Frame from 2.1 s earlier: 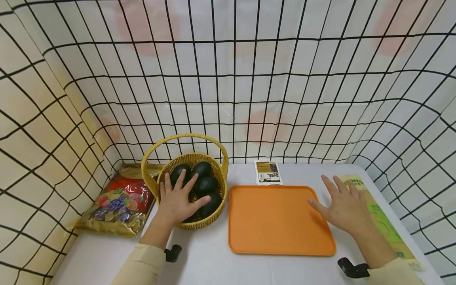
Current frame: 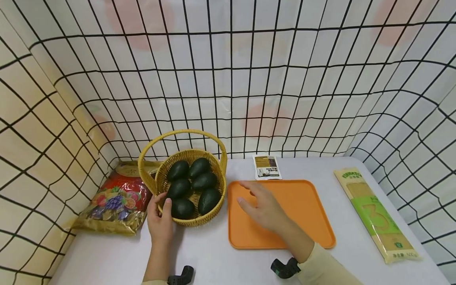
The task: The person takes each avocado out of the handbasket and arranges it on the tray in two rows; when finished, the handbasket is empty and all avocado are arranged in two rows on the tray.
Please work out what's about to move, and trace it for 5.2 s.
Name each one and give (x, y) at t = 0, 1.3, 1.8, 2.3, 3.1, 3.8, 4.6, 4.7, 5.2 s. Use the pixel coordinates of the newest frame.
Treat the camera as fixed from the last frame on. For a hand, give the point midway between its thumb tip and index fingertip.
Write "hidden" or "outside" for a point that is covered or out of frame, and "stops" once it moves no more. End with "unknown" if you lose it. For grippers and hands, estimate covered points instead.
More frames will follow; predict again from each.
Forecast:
dark green avocado: (182, 208) (182, 208) (177, 207) (178, 204) (182, 189) (214, 184) (241, 179) (241, 181) (237, 187)
right hand: (240, 191) (181, 202) (180, 207) (180, 204) (184, 190) (218, 185) (245, 178) (245, 178) (241, 183)

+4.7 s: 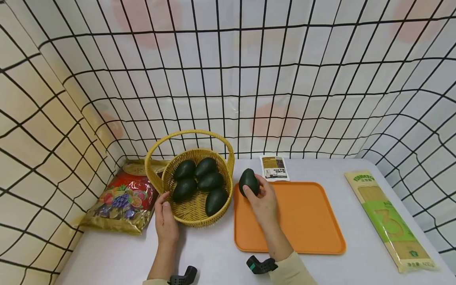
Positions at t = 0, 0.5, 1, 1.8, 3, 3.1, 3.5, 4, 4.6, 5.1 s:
dark green avocado: (249, 183) (244, 189) stops
right hand: (252, 180) (248, 184) (246, 187) (246, 186) (247, 186) (247, 186) (248, 182) (218, 188) (187, 183) (183, 183)

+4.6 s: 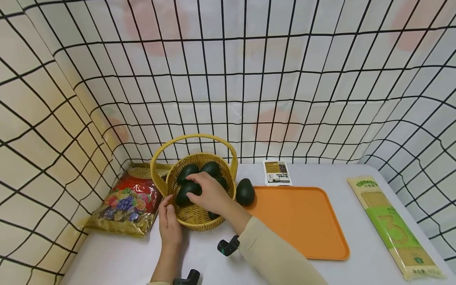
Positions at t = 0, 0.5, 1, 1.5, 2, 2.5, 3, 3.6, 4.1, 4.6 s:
dark green avocado: (188, 193) (187, 193) (185, 195) (184, 197) (185, 192) (186, 181) (188, 175) (208, 185) (239, 181) (274, 182)
right hand: (190, 185) (187, 186) (187, 192) (188, 195) (187, 190) (190, 180) (192, 174) (211, 185) (241, 181) (276, 178)

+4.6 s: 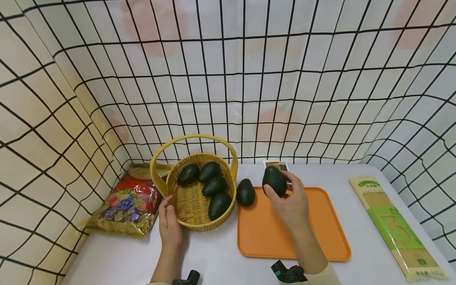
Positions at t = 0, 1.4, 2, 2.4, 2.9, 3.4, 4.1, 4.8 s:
dark green avocado: (274, 182) (285, 194) (284, 193) (285, 192) (281, 193) stops
right hand: (276, 179) (287, 191) (286, 190) (286, 190) (284, 190) (283, 190) (282, 184) (234, 199)

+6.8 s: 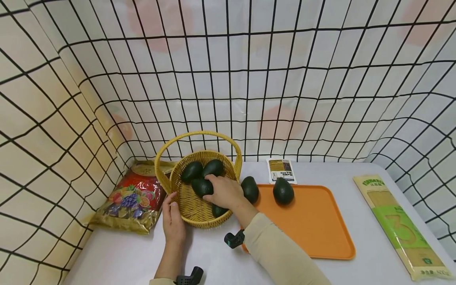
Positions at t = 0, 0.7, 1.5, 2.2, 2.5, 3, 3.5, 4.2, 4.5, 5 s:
dark green avocado: (203, 188) (204, 188) (206, 179) (223, 183) (243, 182) (280, 178) (315, 182) (318, 193) stops
right hand: (207, 186) (207, 187) (209, 179) (230, 186) (249, 185) (286, 180) (322, 183) (323, 194) stops

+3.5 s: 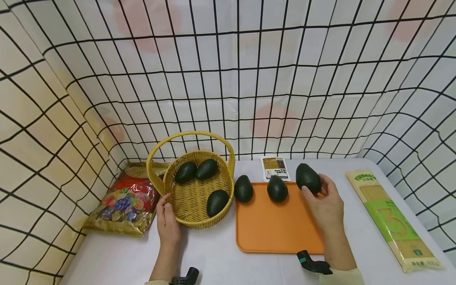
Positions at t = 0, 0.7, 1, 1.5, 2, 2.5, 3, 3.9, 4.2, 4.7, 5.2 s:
dark green avocado: (308, 179) (311, 189) stops
right hand: (315, 180) (316, 190) (316, 189) (315, 188) (315, 188) (313, 179) (278, 182) (220, 201) (210, 201) (200, 192) (210, 196)

